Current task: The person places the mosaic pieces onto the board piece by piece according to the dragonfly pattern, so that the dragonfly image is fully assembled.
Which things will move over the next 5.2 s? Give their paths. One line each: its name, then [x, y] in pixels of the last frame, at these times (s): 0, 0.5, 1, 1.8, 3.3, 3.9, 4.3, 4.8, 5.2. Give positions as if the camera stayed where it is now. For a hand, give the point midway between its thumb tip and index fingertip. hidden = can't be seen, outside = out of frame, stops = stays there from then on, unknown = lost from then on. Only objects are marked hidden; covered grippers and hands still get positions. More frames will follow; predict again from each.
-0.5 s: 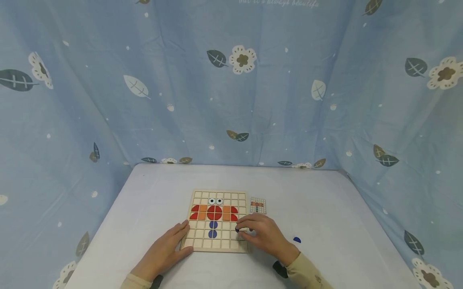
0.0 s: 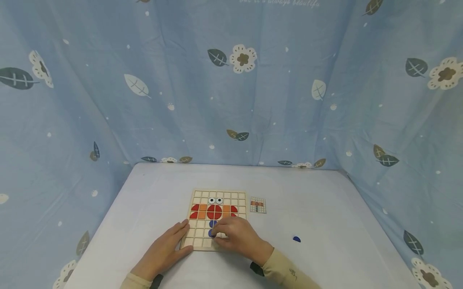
right hand: [211, 240] [206, 247] [205, 250] [204, 249] [226, 246] [261, 240] [279, 239] [297, 239] [298, 242]

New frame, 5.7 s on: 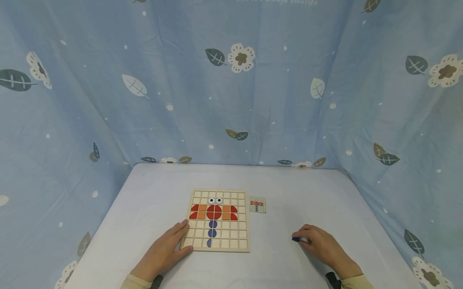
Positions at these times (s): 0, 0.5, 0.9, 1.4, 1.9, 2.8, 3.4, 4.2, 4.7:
blue semicircle mosaic piece: [296, 239] [293, 242] [288, 242] [285, 241] [284, 240] [277, 237] [260, 229] [226, 234] [215, 242]
right hand: [297, 245] [295, 248] [288, 248] [285, 246] [283, 246] [274, 242] [257, 232] [223, 238] [213, 245]

